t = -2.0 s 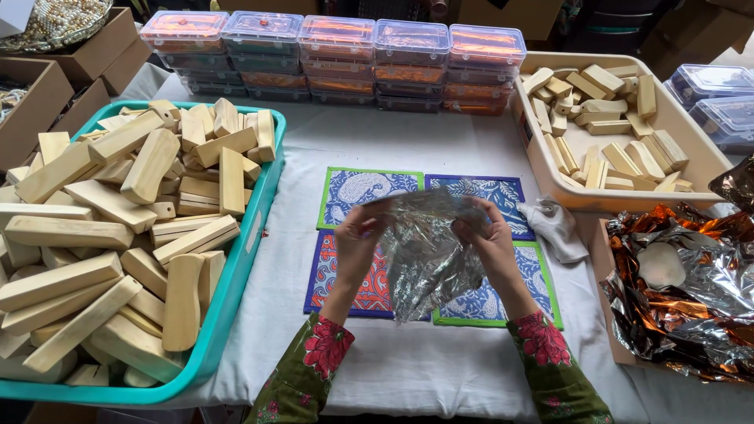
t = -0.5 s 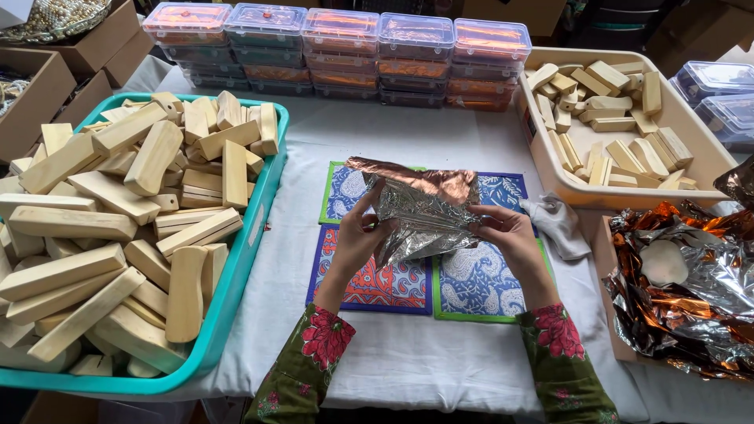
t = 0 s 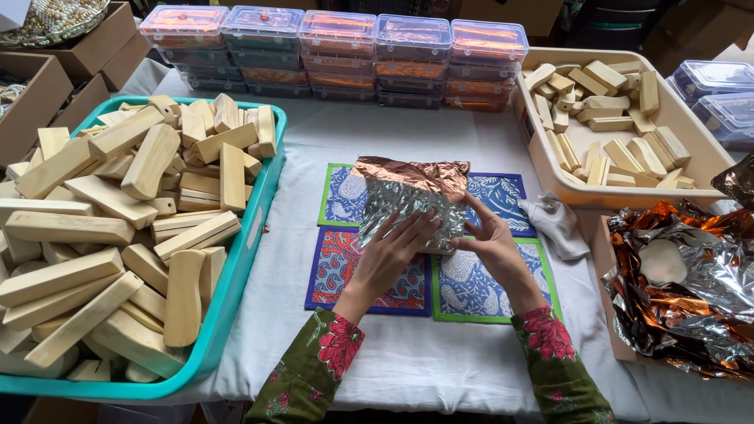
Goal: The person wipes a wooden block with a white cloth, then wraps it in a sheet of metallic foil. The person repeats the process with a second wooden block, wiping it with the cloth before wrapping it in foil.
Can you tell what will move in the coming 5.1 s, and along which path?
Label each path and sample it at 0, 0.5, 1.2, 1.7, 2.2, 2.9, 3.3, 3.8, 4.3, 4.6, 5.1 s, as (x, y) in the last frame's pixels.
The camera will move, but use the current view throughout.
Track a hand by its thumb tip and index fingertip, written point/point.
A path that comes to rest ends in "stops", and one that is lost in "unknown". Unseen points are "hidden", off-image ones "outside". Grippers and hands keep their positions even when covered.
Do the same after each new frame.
copper and silver foil sheet: (412, 203) (385, 188) (409, 210) (426, 228) (423, 222) (423, 224) (427, 214) stops
pale wooden block: hidden (428, 239) (457, 202) (440, 243) (433, 246) (429, 251) stops
left hand: (414, 243)/(438, 220) (393, 224)/(409, 200) (435, 265)/(434, 254) (425, 244)/(428, 233) (420, 253)/(404, 218) (409, 267)/(409, 223) (415, 268)/(419, 234) stops
right hand: (454, 244)/(461, 193) (438, 257)/(434, 218) (465, 227)/(465, 199) (443, 258)/(439, 227) (443, 265)/(439, 233) (442, 272)/(436, 229) (440, 275)/(438, 242) (464, 210)/(462, 188) (459, 241)/(459, 229) (467, 289)/(465, 259) (471, 279)/(469, 270)

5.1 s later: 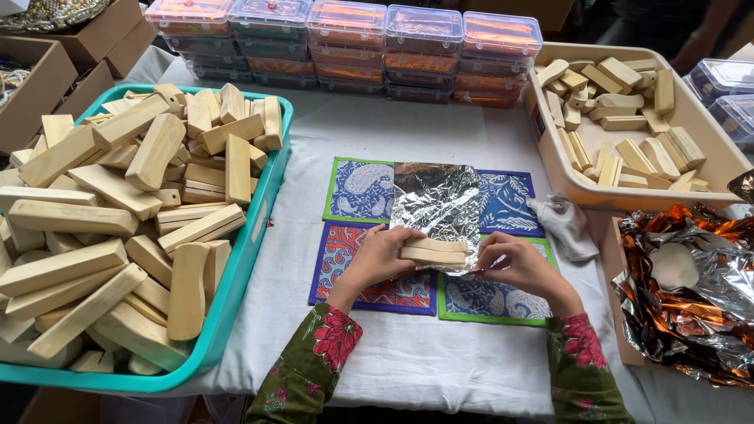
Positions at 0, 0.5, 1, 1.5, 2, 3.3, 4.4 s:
left hand: (418, 264)/(424, 236) (421, 267)/(426, 236) (432, 287)/(417, 208) (416, 269)/(418, 223) (426, 292)/(426, 265) (418, 250)/(425, 230) (403, 227)/(403, 219)
right hand: (478, 278)/(476, 269) (467, 253)/(472, 225) (450, 273)/(442, 240) (443, 275)/(440, 237) (444, 272)/(442, 238) (456, 254)/(446, 232) (458, 247)/(461, 251)

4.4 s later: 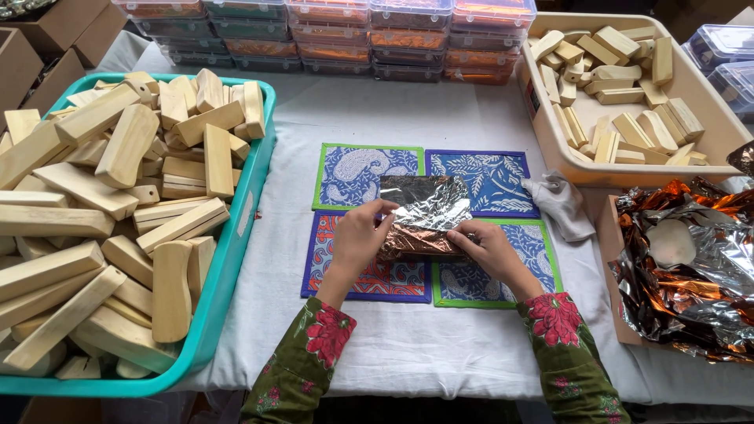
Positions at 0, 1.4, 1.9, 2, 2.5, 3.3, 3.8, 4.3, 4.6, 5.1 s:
copper and silver foil sheet: (424, 214) (426, 215) (427, 214) (429, 214) (427, 220) (426, 225) stops
left hand: (394, 216)/(394, 207) (428, 264)/(426, 235) (416, 258)/(425, 225) (415, 259)/(425, 224) (414, 261)/(417, 227) (423, 273)/(415, 226) (404, 214)/(400, 217) (414, 226)/(380, 186) (414, 238)/(404, 197) (412, 233)/(400, 208)
right hand: (451, 234)/(454, 239) (438, 261)/(437, 233) (443, 260)/(436, 223) (443, 260)/(436, 222) (440, 261)/(439, 229) (448, 265)/(441, 231) (445, 267)/(445, 235) (444, 267)/(448, 231) (444, 267)/(448, 229) (451, 240)/(485, 183)

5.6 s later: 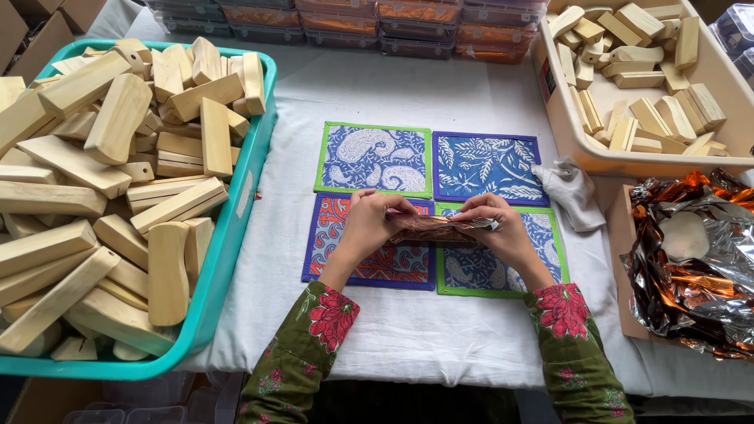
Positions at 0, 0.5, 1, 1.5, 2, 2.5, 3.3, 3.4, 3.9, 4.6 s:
copper and silver foil sheet: (438, 228) (437, 226) (437, 230) (437, 226) (438, 221) (444, 223) (433, 220) (433, 220) (424, 221) (432, 219)
left hand: (412, 222)/(413, 212) (419, 239)/(420, 219) (416, 220)/(420, 214) (430, 247)/(423, 190) (426, 232)/(421, 214) (426, 231)/(420, 215) (426, 231)/(419, 215) (425, 231)/(419, 215) (396, 214)/(382, 182) (415, 229)/(415, 210)
right hand: (459, 230)/(454, 217) (458, 231)/(452, 216) (464, 226)/(458, 217) (462, 224)/(457, 216) (457, 229)/(457, 213) (486, 199)/(489, 191) (447, 233)/(444, 211) stops

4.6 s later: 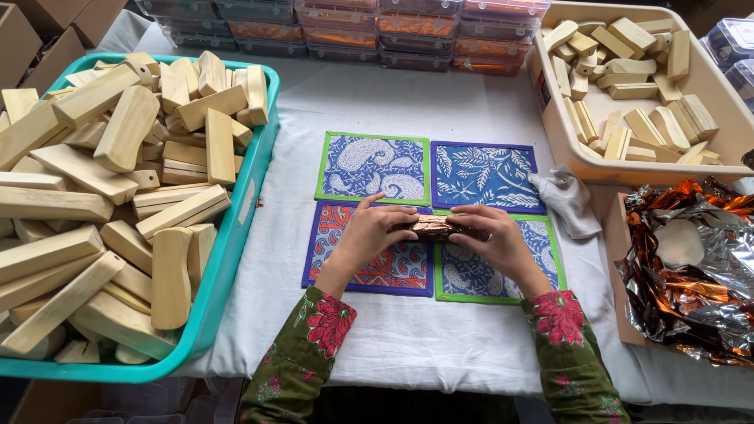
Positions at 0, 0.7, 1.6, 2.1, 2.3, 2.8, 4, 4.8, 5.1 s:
copper and silver foil sheet: (432, 227) (431, 234) (438, 212) (368, 148) (357, 144) (354, 143) stops
white cloth: (567, 203) (567, 203) (567, 203) (567, 203) (567, 203) (567, 203) (580, 206) (475, 181) (450, 203)
left hand: (416, 237)/(416, 219) (413, 226)/(413, 220) (412, 238)/(405, 203) (347, 157)/(341, 156) (335, 150)/(324, 147) (331, 141)/(308, 141) (460, 229)/(451, 198) (453, 227)/(451, 199) (441, 211)/(413, 176)
right hand: (452, 238)/(449, 218) (462, 232)/(463, 220) (460, 230)/(466, 193) (393, 150)/(393, 130) (379, 140)/(379, 124) (376, 134)/(379, 134) (519, 172)/(535, 150) (491, 190)/(489, 180) (475, 188)/(467, 177)

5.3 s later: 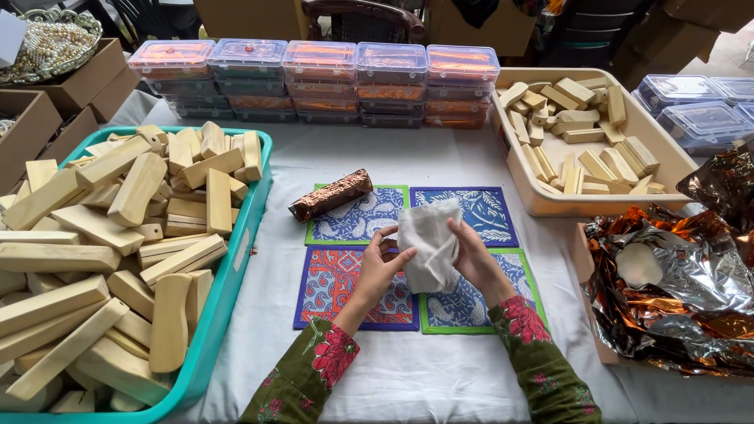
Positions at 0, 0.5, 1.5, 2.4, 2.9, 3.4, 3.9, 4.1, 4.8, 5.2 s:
white cloth: (429, 246) (428, 261) (426, 244) (421, 248) (426, 238) (428, 233) (427, 238) (432, 238) (429, 236) (426, 237)
left hand: (413, 251)/(401, 229) (400, 250)/(377, 217) (405, 257)/(384, 221) (399, 260)/(385, 234) (404, 245)/(396, 218) (406, 241)/(399, 216) (408, 245)/(397, 229) (409, 246)/(404, 230) (411, 251)/(412, 245) (409, 252)/(409, 246)
right hand: (450, 223)/(436, 218) (431, 257)/(451, 208) (443, 249)/(446, 228) (448, 230)/(447, 213) (457, 230)/(459, 226) (453, 226)/(449, 214) (452, 230)/(448, 217) (464, 208)/(468, 198) (540, 173)/(544, 151) (537, 173)/(539, 170)

